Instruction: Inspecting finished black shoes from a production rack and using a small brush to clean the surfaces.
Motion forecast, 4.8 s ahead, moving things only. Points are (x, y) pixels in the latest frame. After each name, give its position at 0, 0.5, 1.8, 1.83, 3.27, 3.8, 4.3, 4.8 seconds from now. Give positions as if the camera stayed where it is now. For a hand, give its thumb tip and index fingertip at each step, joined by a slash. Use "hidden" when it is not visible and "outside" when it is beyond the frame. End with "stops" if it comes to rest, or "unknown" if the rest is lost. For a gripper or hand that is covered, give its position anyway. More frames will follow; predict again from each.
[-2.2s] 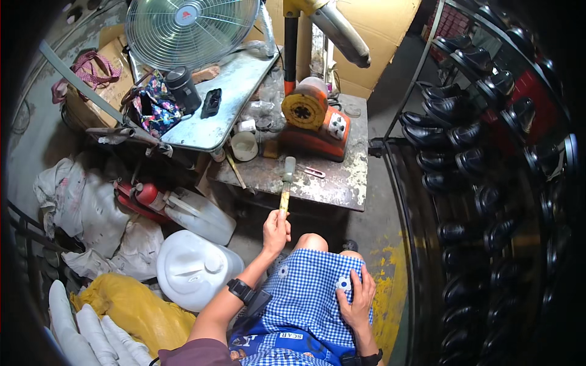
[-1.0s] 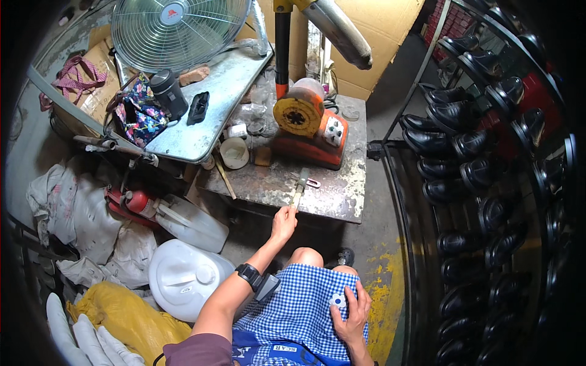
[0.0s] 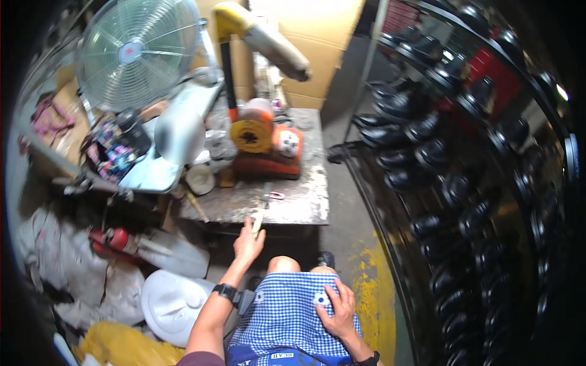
yellow-handled hammer: (263, 204) (198, 189) hidden hidden hidden hidden hidden hidden
left hand: (261, 232)/(246, 217) (210, 212)/(199, 204) (329, 250)/(333, 246) (335, 257)/(337, 250) (336, 257)/(327, 264) (335, 255)/(329, 262) (334, 255)/(330, 264) (347, 264)/(341, 274)
right hand: (318, 306)/(326, 288) (319, 306)/(328, 288) (322, 298)/(334, 280) (329, 297)/(342, 280) outside outside outside outside

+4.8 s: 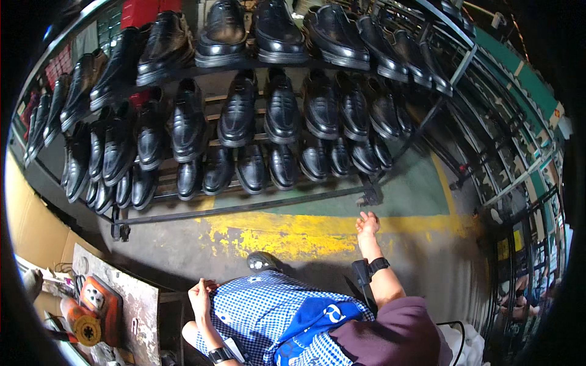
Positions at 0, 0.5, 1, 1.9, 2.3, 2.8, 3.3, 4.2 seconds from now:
black leather shoe: (383, 153) (383, 153) (383, 153) (388, 163) (359, 192) (262, 269) (276, 247) (391, 159)
left hand: (201, 277)/(212, 283) (193, 285)/(205, 290) (192, 288)/(204, 295) (193, 288)/(204, 293) (186, 289)/(195, 287) (209, 294)/(204, 281) (220, 284)/(219, 272) (248, 276)/(249, 271)
right hand: (371, 211)/(370, 211) (383, 180)/(383, 184) (388, 159)/(390, 169) (400, 180)/(396, 184) (382, 227)/(376, 227) (319, 250)/(310, 230) (326, 246)/(314, 231) (396, 168)/(399, 166)

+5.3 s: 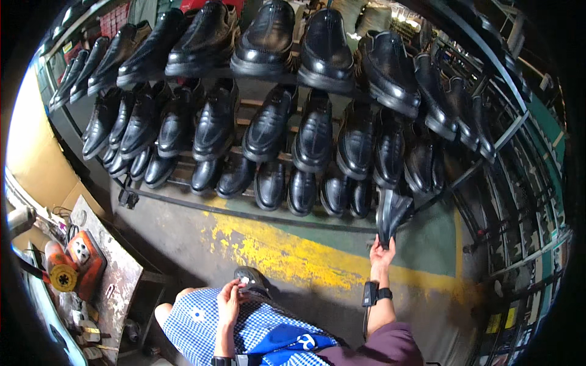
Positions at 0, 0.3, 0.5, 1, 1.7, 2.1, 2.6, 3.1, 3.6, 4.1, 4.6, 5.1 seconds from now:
black leather shoe: (392, 215) (335, 240) (273, 291) (257, 303) (369, 229) (389, 227) (388, 205) stops
black leather shoe: (362, 198) (362, 198) (362, 198) (362, 198) (362, 198) (362, 198) (362, 198) (365, 201) (314, 241) (230, 300) (233, 293) (362, 234)
left hand: (235, 286)/(238, 280) (234, 284)/(237, 278) (208, 283)/(229, 275) (202, 285)/(221, 287) (213, 283)/(226, 275) (221, 282)/(229, 275) (222, 279)/(228, 273) (228, 282)/(233, 275) (224, 281)/(231, 274) (192, 289)/(208, 279) (197, 287)/(212, 276) (206, 284)/(217, 274)
right hand: (393, 236)/(384, 234) (364, 270)/(358, 269) (329, 283)/(324, 270) (314, 286)/(308, 263) (377, 267)/(368, 264) (389, 257)/(382, 254) (379, 208)/(372, 220) (377, 208)/(368, 211) (344, 270)/(333, 272) (301, 292)/(294, 269) (302, 294)/(294, 274) (372, 263)/(365, 261)

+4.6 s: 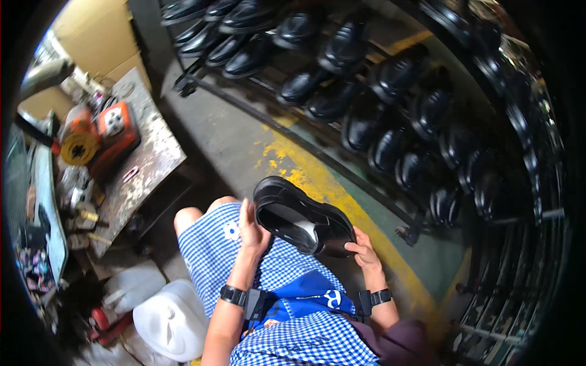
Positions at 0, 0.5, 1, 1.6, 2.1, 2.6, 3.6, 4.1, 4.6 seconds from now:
black leather shoe: (304, 221) (421, 217) (432, 186) stops
black leather shoe: (413, 170) (413, 170) (413, 170) (413, 170) (396, 197) (305, 211) (408, 199) (419, 168) (418, 173)
left hand: (246, 199)/(268, 193) (259, 199)/(273, 192) (266, 198)/(275, 192) (267, 200)/(275, 193) (269, 199)/(278, 191) (239, 199)/(259, 193) (261, 200)/(274, 190) stops
right hand: (346, 247)/(345, 224) (407, 248)/(401, 243) (436, 204)/(428, 201) (407, 174)/(393, 180) (385, 242)/(377, 235) (350, 235)/(357, 210) (403, 227)/(395, 221) (417, 175)/(433, 172) (378, 138)/(403, 136)

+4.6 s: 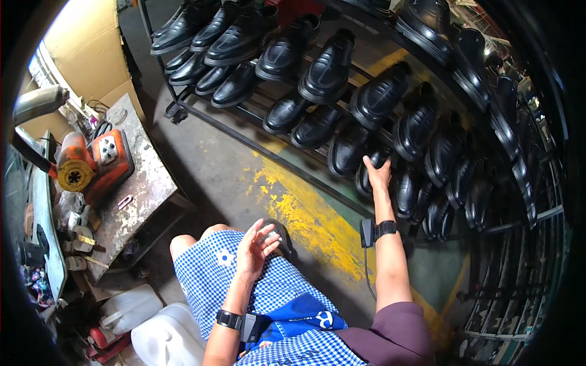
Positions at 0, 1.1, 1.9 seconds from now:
black leather shoe: (372, 169) (260, 233) (257, 231)
left hand: (252, 229)/(262, 220) (252, 231)/(263, 220) (234, 223)/(256, 215)
right hand: (364, 160)/(389, 155) (289, 249)/(292, 234) (300, 280)/(307, 243)

